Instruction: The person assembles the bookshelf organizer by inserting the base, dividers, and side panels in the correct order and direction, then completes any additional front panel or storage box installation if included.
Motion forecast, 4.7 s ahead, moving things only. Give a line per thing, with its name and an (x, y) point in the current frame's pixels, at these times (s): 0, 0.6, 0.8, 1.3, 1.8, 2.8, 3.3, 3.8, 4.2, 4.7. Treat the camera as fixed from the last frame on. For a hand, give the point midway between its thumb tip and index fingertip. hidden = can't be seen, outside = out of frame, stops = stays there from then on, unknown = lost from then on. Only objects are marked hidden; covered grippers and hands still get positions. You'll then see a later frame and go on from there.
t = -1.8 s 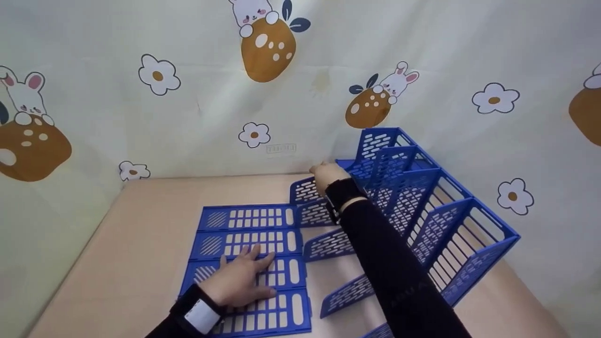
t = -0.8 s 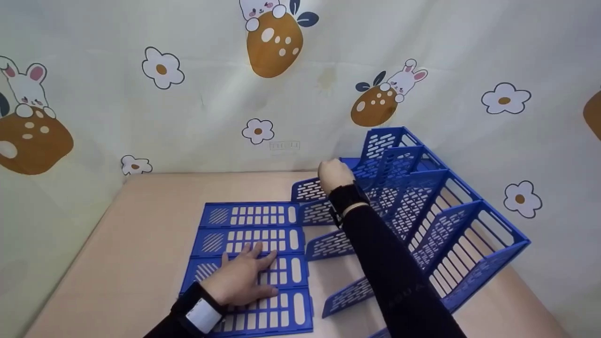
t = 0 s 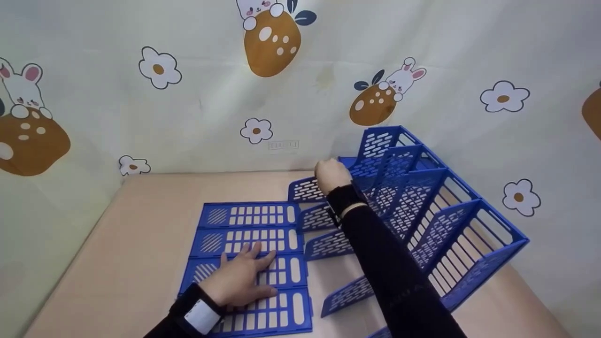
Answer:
right hand: (317, 178) (308, 207) (308, 202) (308, 201) (298, 198) (303, 176) (312, 202) (313, 248) (307, 230) (298, 230)

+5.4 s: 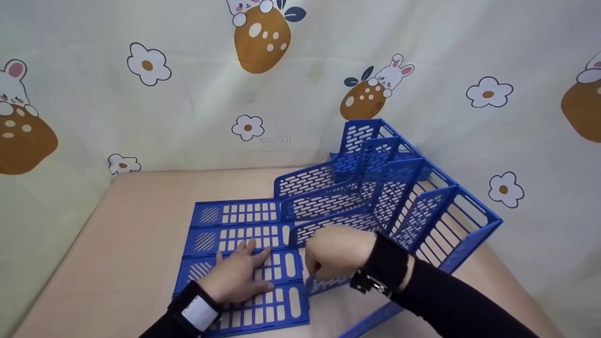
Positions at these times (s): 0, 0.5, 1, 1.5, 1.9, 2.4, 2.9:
right hand: (312, 280) (287, 265) (308, 319) (305, 307) (304, 306) (308, 311) (306, 307)

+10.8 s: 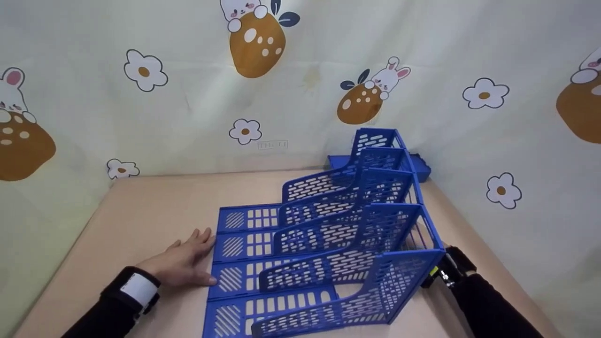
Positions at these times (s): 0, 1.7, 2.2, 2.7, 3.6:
blue divider and back panel assembly: (362, 235) hidden (354, 231) stops
left hand: (215, 260) (211, 272) unknown

